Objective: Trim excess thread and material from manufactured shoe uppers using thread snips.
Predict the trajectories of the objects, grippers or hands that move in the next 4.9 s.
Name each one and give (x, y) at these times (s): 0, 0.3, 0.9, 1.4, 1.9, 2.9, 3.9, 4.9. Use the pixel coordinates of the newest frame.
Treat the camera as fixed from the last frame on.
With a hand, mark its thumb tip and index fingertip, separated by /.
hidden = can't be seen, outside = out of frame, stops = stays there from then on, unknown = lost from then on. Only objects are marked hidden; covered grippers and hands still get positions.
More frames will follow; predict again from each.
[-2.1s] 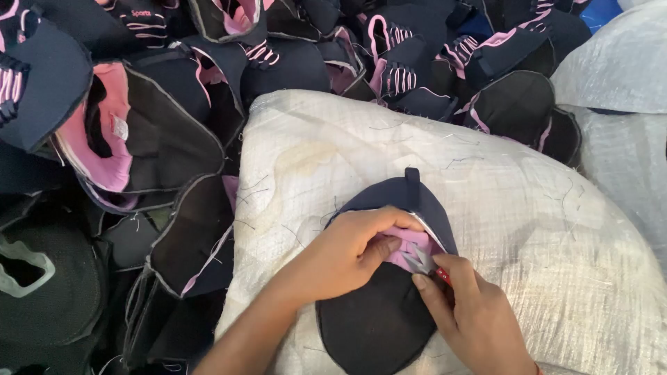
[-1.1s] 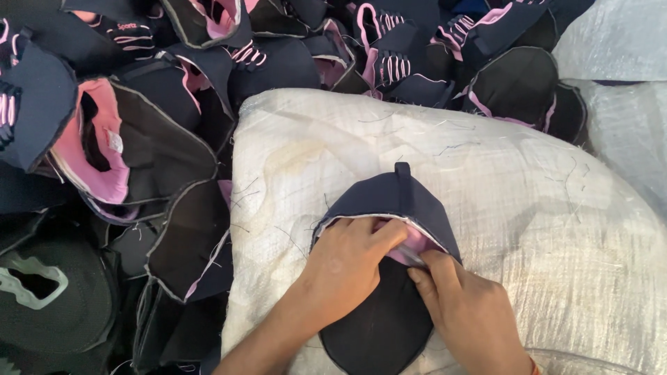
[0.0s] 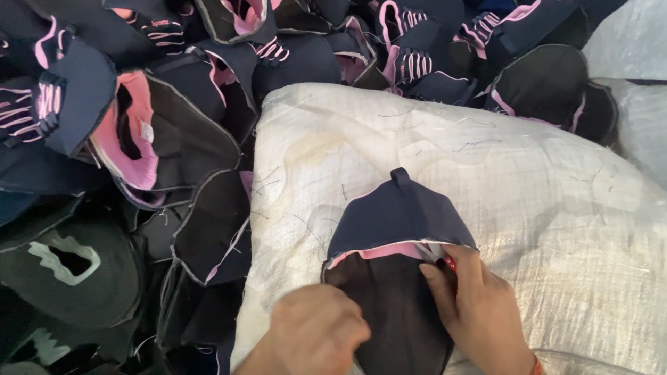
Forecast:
red-handled thread snips: (442, 258) (439, 262) (433, 268) (388, 285) (391, 274) (421, 216) (471, 227) (459, 227)
navy shoe upper with pink lining: (398, 273) (401, 276) (397, 277) (397, 276) (396, 273) (403, 248) (428, 235) (424, 237)
left hand: (360, 340)/(358, 324) (387, 294)/(375, 264) (350, 275)/(345, 277) (343, 271)/(339, 274) (311, 266)/(303, 270) (363, 260)/(361, 233) (397, 248)/(392, 226) (292, 202)/(278, 194)
right hand: (427, 270)/(451, 249) (427, 270)/(452, 249) (420, 278)/(448, 256) (386, 303)/(409, 281) (391, 288)/(407, 268) (408, 228)/(429, 207) (473, 234)/(470, 220) (457, 241)/(460, 226)

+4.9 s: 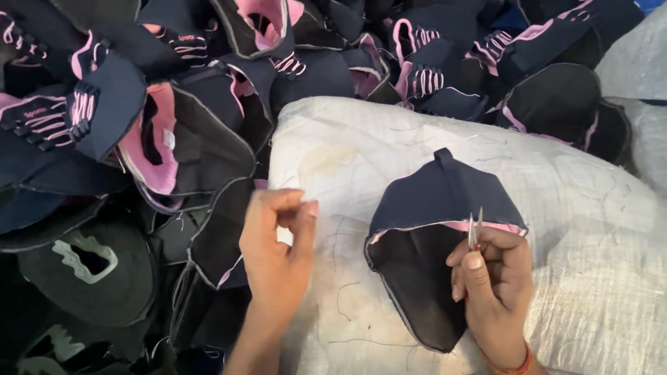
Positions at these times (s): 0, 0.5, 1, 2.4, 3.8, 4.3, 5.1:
red-handled thread snips: (475, 240) (477, 239) (577, 252) (506, 280) hidden hidden hidden
navy shoe upper with pink lining: (440, 248) (443, 246) (453, 245) (466, 248) hidden hidden hidden
left hand: (313, 207)/(301, 199) (314, 218)/(313, 212) (451, 318)/(449, 311) (467, 264)/(481, 265) (421, 226)/(406, 218) (425, 228)/(416, 225) (401, 252)/(404, 216)
right hand: (473, 253)/(477, 238) (475, 254)/(478, 236) (542, 242)/(559, 231) (495, 286)/(515, 277) unknown

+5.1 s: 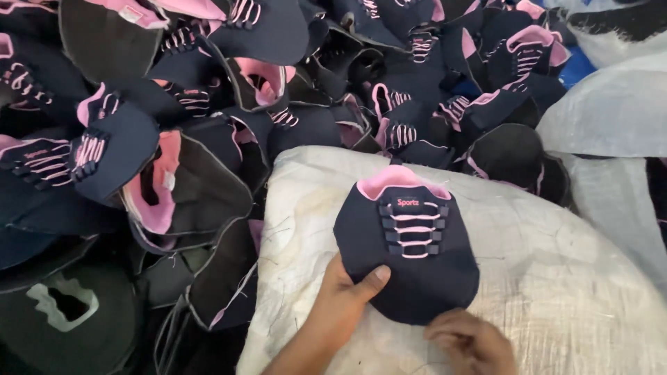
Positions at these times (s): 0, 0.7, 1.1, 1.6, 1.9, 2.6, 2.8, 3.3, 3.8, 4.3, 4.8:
red-handled thread snips: hidden (476, 295) (463, 300) (457, 302) (452, 278) (451, 267) (432, 262) (435, 261) (420, 253) (416, 255) (478, 265)
navy shoe upper with pink laces: (409, 245) (380, 271) (386, 272) (370, 269) (366, 262) (361, 262) (360, 261) (358, 261) (361, 258) (363, 259) (375, 260)
left hand: (384, 267)/(383, 238) (318, 272)/(306, 267) (428, 280)/(429, 248) (417, 243)/(414, 241) (403, 240)/(398, 235) (397, 241)/(394, 236) (391, 245)/(394, 241) (397, 242)/(389, 241) (392, 244)/(389, 242) (392, 244)/(388, 243) (301, 200)/(296, 191)
right hand: (442, 335)/(446, 330) (437, 296)/(455, 267) (434, 297)/(450, 279) (435, 307)/(454, 284) (449, 294)/(469, 263) (455, 289)/(465, 256) (436, 282)/(449, 257) (438, 276)/(455, 257) (422, 270)/(434, 251) (422, 271)/(434, 253) (476, 282)/(481, 263)

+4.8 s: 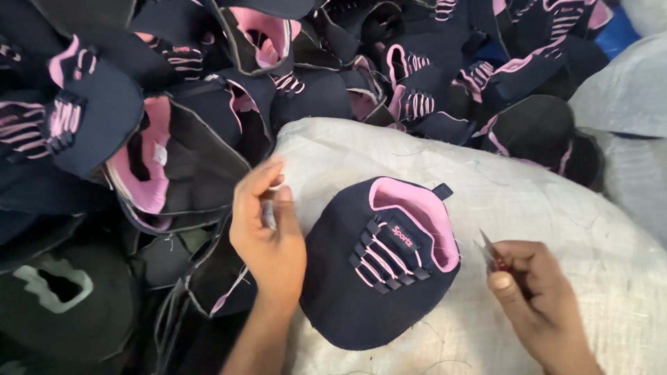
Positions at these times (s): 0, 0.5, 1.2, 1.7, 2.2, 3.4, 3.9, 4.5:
red-handled thread snips: (494, 258) (482, 286) (475, 271) (471, 277) (485, 283) (475, 215) (476, 226) (432, 264)
navy shoe upper with pink laces: (379, 260) (403, 259) (381, 246) (384, 244) (388, 243) (394, 254) (402, 247) (409, 246)
left hand: (292, 189)/(286, 178) (389, 268)/(401, 256) (210, 201)/(203, 207) (360, 203)/(362, 190) (391, 217)/(389, 184) (420, 287)/(396, 193) (414, 261)/(411, 210) (404, 248)/(402, 209)
right hand: (491, 278)/(498, 256) (459, 290)/(484, 266) (434, 279)/(474, 256) (433, 281)/(461, 259) (450, 278)/(468, 259) (428, 227)/(449, 207) (434, 244)/(447, 215) (414, 277)/(448, 247)

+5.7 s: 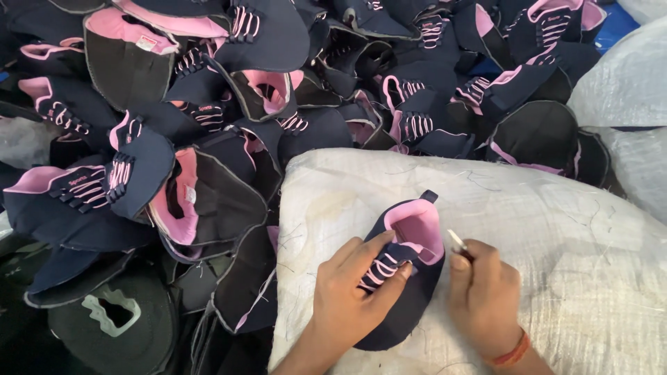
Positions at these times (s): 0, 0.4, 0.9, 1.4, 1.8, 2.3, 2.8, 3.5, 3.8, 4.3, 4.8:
red-handled thread snips: (460, 247) (427, 274) (420, 270) (417, 270) (418, 270) (419, 270) (416, 267) (420, 269) (419, 265) (472, 271) (458, 256)
navy shoe upper with pink laces: (394, 273) (391, 274) (388, 278) (386, 281) (384, 283) (385, 282) (385, 282) (386, 283) (386, 283) (392, 286) (389, 282)
left hand: (405, 269)/(392, 233) (399, 272)/(390, 232) (401, 279)/(390, 232) (401, 282)/(389, 229) (401, 284)/(386, 230) (400, 283)/(384, 229) (401, 284)/(383, 228) (401, 284)/(383, 227) (402, 284)/(382, 224) (406, 287)/(385, 226) (400, 270)/(395, 261)
right hand: (448, 260)/(461, 252) (418, 287)/(442, 263) (420, 283)/(440, 258) (421, 283)/(437, 259) (421, 287)/(437, 263) (422, 285)/(436, 268) (419, 284)/(437, 263) (422, 285)/(437, 268) (422, 281)/(441, 261) (421, 280)/(459, 246) (423, 258)/(443, 239)

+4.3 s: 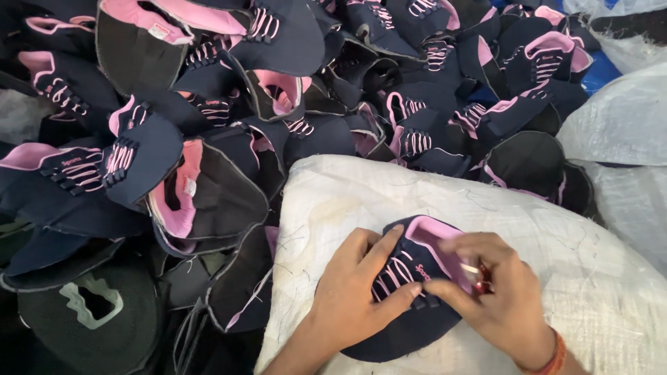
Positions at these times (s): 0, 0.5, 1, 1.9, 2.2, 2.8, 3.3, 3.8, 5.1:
red-handled thread snips: (478, 276) (463, 263) (459, 266) (487, 265) (478, 282) (488, 299) (488, 305) (488, 302) (460, 296)
navy shoe upper with pink laces: (400, 288) (397, 283) (406, 284) (396, 271) (394, 271) (406, 287) (397, 291) (404, 264) (379, 296)
left hand: (416, 288)/(397, 228) (410, 272)/(407, 261) (394, 272)/(386, 272) (428, 314)/(435, 302) (389, 316)/(392, 320) (378, 269)/(372, 258) (386, 264)/(377, 228) unknown
right hand: (428, 283)/(466, 252) (430, 263)/(449, 246) (430, 266)/(450, 253) (452, 266)/(452, 259) (441, 279)/(453, 256) (443, 300)/(462, 273) (444, 308)/(461, 281) (444, 303)/(473, 255) (436, 286)/(451, 261)

